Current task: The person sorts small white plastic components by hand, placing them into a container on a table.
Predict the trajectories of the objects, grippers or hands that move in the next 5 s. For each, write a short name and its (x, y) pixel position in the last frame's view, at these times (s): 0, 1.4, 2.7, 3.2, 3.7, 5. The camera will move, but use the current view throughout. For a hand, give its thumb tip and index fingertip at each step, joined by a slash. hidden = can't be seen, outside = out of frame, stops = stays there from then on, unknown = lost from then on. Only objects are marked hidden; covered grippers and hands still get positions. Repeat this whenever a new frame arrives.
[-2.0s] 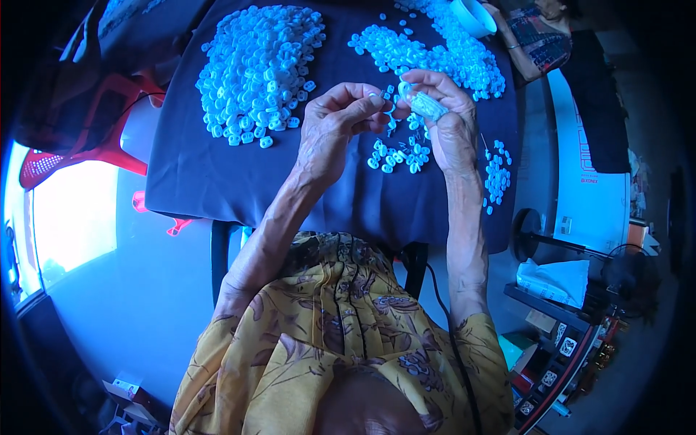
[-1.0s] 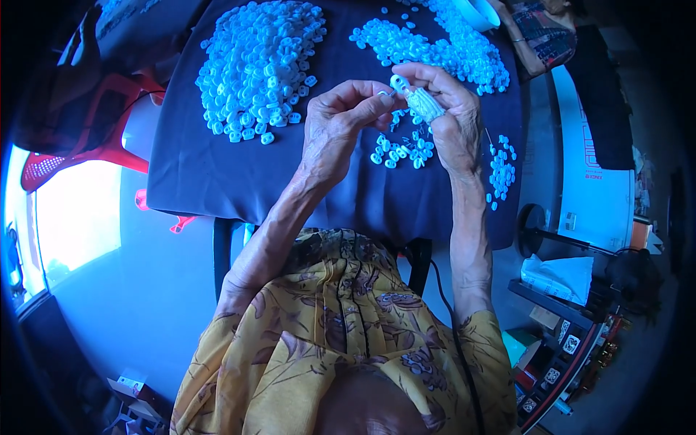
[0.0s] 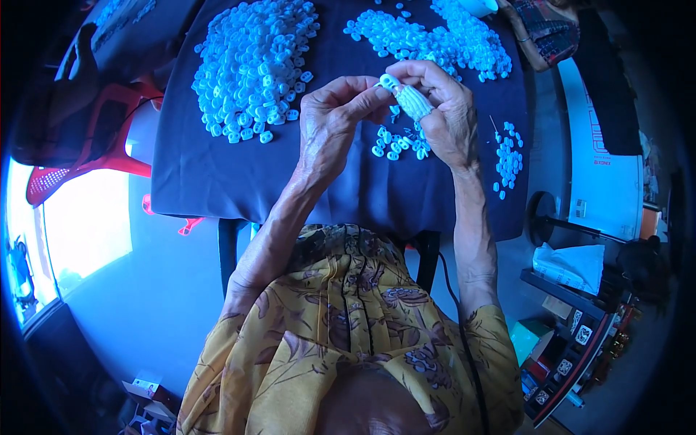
white oval plastic shell with two holes: (388, 82) (393, 95) (397, 103) (392, 108) hidden hidden
left hand: (385, 91)/(384, 89) (378, 85)/(387, 96) (387, 94)/(390, 102) (384, 99)/(387, 106) (380, 100)/(384, 108) (502, 106)/(492, 85)
right hand: (403, 93)/(391, 73) (402, 111)/(395, 83) (405, 112)/(397, 93) (402, 115)/(403, 108) (396, 110)/(400, 108) (374, 20)/outside

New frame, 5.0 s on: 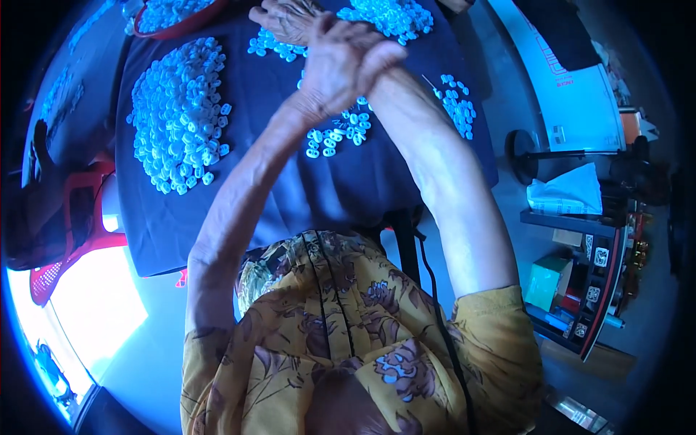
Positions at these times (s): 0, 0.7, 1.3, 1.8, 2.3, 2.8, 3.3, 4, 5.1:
left hand: (404, 63)/(390, 46) (488, 282)/(493, 218) (311, 31)/(308, 31) (278, 13)/(275, 8) (227, 38)/(216, 30) (271, 75)/(267, 75) (296, 124)/(294, 120) (288, 119)/(286, 114) (296, 129)/(296, 133)
right hand: (270, 31)/(260, 10) outside outside (184, 374)/(146, 349) (157, 186)/(137, 169) (332, 63)/(322, 55) (335, 109)/(326, 105) (310, 109)/(309, 106) (319, 123)/(307, 122)

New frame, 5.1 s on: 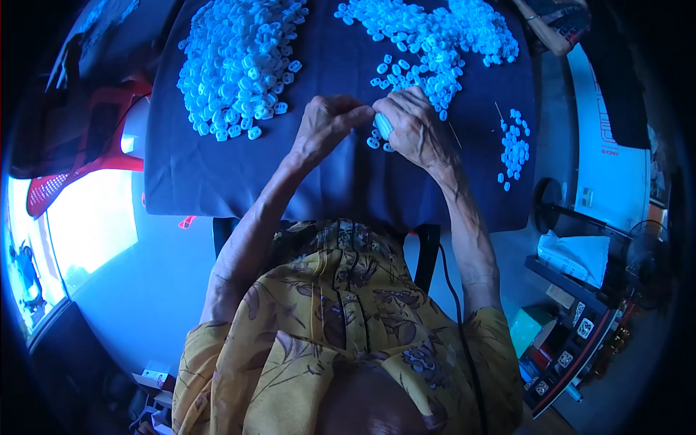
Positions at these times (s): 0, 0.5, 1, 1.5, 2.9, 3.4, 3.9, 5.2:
small white insert with metal pin: hidden hidden hidden (387, 95) (386, 106) (383, 103) (378, 95) (332, 73)
left hand: (367, 113)/(362, 116) (384, 111)/(388, 117) (375, 79)/(371, 72) (389, 99)/(389, 90) (386, 114)/(388, 98) (383, 112)/(385, 93) (380, 104)/(378, 87) (330, 76)/(332, 76)
right hand: (391, 115)/(381, 110) (400, 119)/(394, 113) (415, 120)/(413, 114) (409, 94)/(404, 90) (408, 110)/(401, 99) (402, 107)/(399, 98) (400, 106)/(394, 97) (399, 97)/(393, 89)

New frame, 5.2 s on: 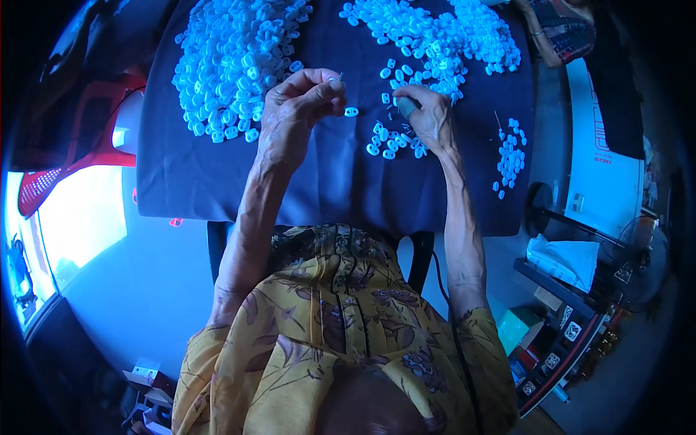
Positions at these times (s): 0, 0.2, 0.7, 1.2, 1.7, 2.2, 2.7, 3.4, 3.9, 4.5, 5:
small white insert with metal pin: (337, 78) (339, 73) (342, 78) (355, 93) (387, 120) (379, 108) (371, 106) (378, 109) hidden hidden hidden
white oval plastic shell with two holes: (351, 112) (351, 112) (351, 112) (393, 98) (428, 122) (406, 101) (387, 99) (388, 110) (385, 111) (393, 119) (388, 115)
left hand: (335, 82)/(337, 81) (339, 76)/(339, 79) (342, 81)/(342, 80) (361, 101)/(362, 96) (391, 131)/(394, 121) (388, 118)/(389, 110) (380, 118)/(382, 109) (388, 122)/(383, 96) (375, 110)/(380, 111) stops
right hand: (400, 103)/(395, 95) (405, 117)/(401, 110) (368, 110)/(365, 102) (396, 98)/(390, 87) (441, 126)/(431, 92) (424, 106)/(412, 73) (408, 105)/(394, 74) (406, 115)/(391, 92) (390, 126)/(391, 93) (399, 129)/(393, 99) (390, 128)/(389, 99)

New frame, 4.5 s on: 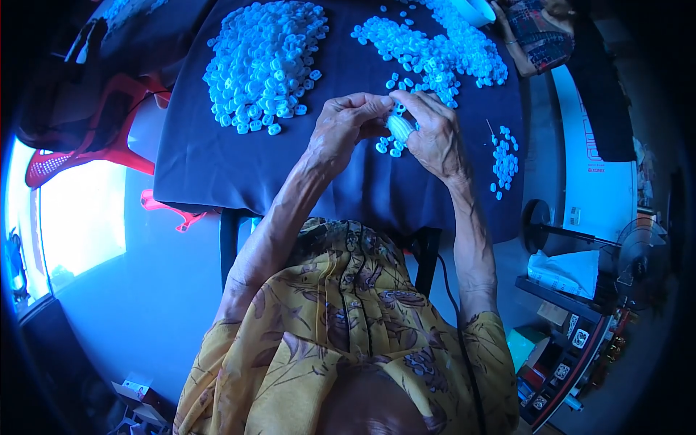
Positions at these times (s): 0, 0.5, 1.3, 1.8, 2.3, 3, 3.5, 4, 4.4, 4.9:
white oval plastic shell with two holes: (399, 108) (395, 108) (394, 112) (390, 110) (386, 109) (387, 95) (384, 101) (381, 108) (381, 108) hidden
white oval plastic shell with two holes: hidden hidden hidden hidden hidden hidden hidden hidden (396, 116) (395, 100)
left hand: (387, 98)/(392, 106) (384, 104)/(389, 109) (384, 106)/(387, 112) (386, 107)/(390, 113) (376, 103)/(383, 110) (387, 100)/(387, 102) (367, 94)/(367, 97) (365, 96)/(365, 99) (370, 98)/(370, 101) (374, 96)/(378, 96)
right hand: (404, 121)/(398, 94) (396, 122)/(394, 97) (404, 119)/(404, 115) (406, 122)/(404, 113) (391, 117)/(394, 107) (401, 102)/(394, 94) (378, 109)/(380, 111) (383, 150)/(379, 144) (393, 123)/(392, 113) (403, 112)/(397, 92)

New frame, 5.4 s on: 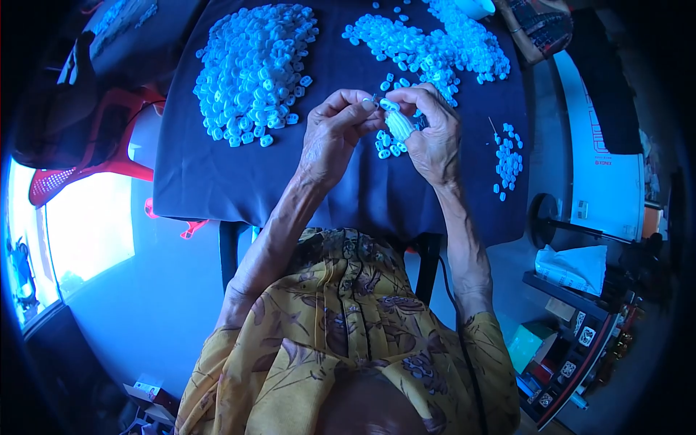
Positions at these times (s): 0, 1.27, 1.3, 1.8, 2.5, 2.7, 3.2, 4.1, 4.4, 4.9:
white oval plastic shell with two holes: (389, 104) (397, 83) (396, 82) (386, 78) (383, 82) (383, 84) (381, 90) (383, 100) (385, 105) (386, 108)
left hand: (365, 103)/(370, 102) (377, 99)/(380, 101) (378, 98)/(381, 100) (377, 94)/(379, 96) (375, 95)/(378, 97) (376, 96)/(380, 95) (378, 99)/(380, 95) (368, 90)/(376, 102) (377, 98)/(382, 105) (376, 99)/(381, 106)
right hand: (398, 118)/(393, 97) (408, 89)/(396, 72) (408, 88)/(395, 71) (397, 84)/(386, 69) (394, 87)/(384, 71) (393, 88)/(384, 75) (391, 96)/(383, 81) (388, 114)/(384, 88) (389, 115)/(384, 96) (389, 116)/(391, 105)

